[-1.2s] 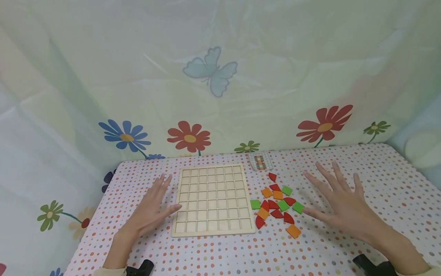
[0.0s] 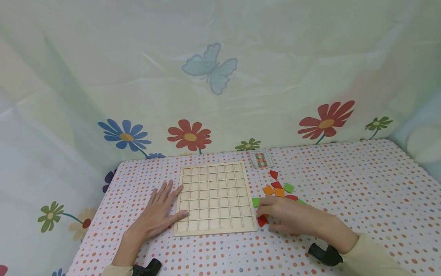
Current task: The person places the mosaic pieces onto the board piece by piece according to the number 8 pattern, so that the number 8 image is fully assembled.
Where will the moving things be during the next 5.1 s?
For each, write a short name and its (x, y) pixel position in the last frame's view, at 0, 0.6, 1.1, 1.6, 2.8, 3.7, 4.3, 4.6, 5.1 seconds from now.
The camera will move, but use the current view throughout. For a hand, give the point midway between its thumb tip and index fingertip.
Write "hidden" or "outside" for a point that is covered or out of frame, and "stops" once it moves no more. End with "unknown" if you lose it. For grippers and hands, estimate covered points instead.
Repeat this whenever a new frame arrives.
red quarter-circle tile: (262, 221) (262, 220) (263, 221) (264, 208) (205, 172) (204, 177) stops
right hand: (273, 226) (270, 224) (270, 225) (270, 213) (214, 172) (212, 176) (212, 177) (212, 175) (236, 192)

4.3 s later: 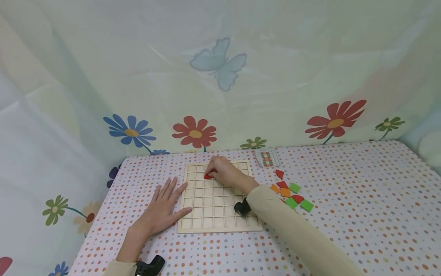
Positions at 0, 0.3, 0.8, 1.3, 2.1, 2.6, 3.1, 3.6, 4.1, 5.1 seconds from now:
orange square tile: (302, 232) (302, 232) (302, 232) (302, 232) (302, 229) (303, 232) (305, 232) (288, 212) (238, 175) (217, 174)
right hand: (216, 175) (216, 174) (241, 191) (292, 227) (308, 238) (308, 237) (312, 238) (293, 217) (246, 177) (224, 173)

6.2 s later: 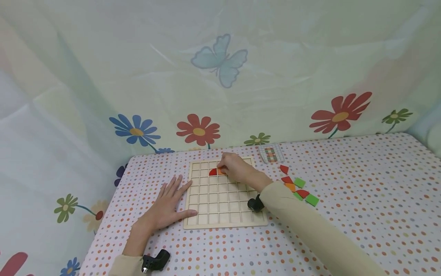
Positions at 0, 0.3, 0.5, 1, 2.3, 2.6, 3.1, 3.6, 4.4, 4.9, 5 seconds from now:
red quarter-circle tile: hidden hidden hidden hidden (301, 209) (301, 208) (301, 208) (300, 210) (241, 168) (230, 169) (230, 169)
right hand: (228, 170) (228, 171) (225, 171) (224, 172) (303, 213) (306, 211) (307, 211) (306, 212) (250, 168) (238, 167) (237, 167)

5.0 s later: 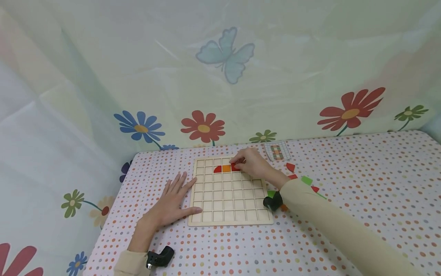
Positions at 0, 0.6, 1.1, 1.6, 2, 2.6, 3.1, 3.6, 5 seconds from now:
green square tile: (271, 194) (271, 194) (271, 194) (271, 194) (271, 194) (272, 195) (274, 195) (275, 197) (221, 174)
right hand: (242, 165) (241, 165) (243, 168) (263, 174) (282, 195) (278, 198) (282, 199) (282, 199) (228, 173)

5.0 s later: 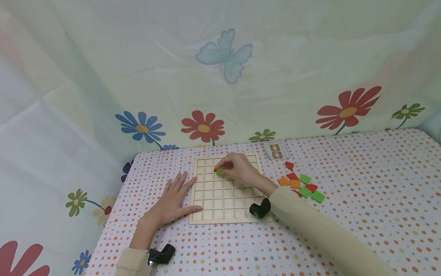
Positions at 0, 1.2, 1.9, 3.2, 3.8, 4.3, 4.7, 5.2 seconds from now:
right hand: (228, 172) (223, 174) (224, 174) (287, 182) (330, 194) (326, 195) stops

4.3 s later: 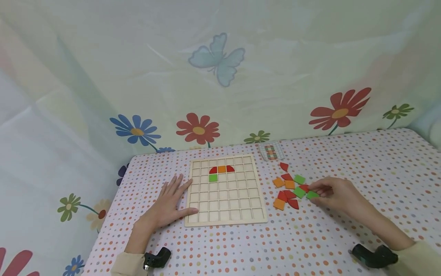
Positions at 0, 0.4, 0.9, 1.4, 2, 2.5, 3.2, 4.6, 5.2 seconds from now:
green square tile: (312, 195) (312, 195) (312, 196) (287, 182) (236, 175) (232, 176) stops
right hand: (320, 195) (321, 196) (320, 197) (294, 183) (243, 174) (238, 175) (237, 176) (262, 180) (296, 203)

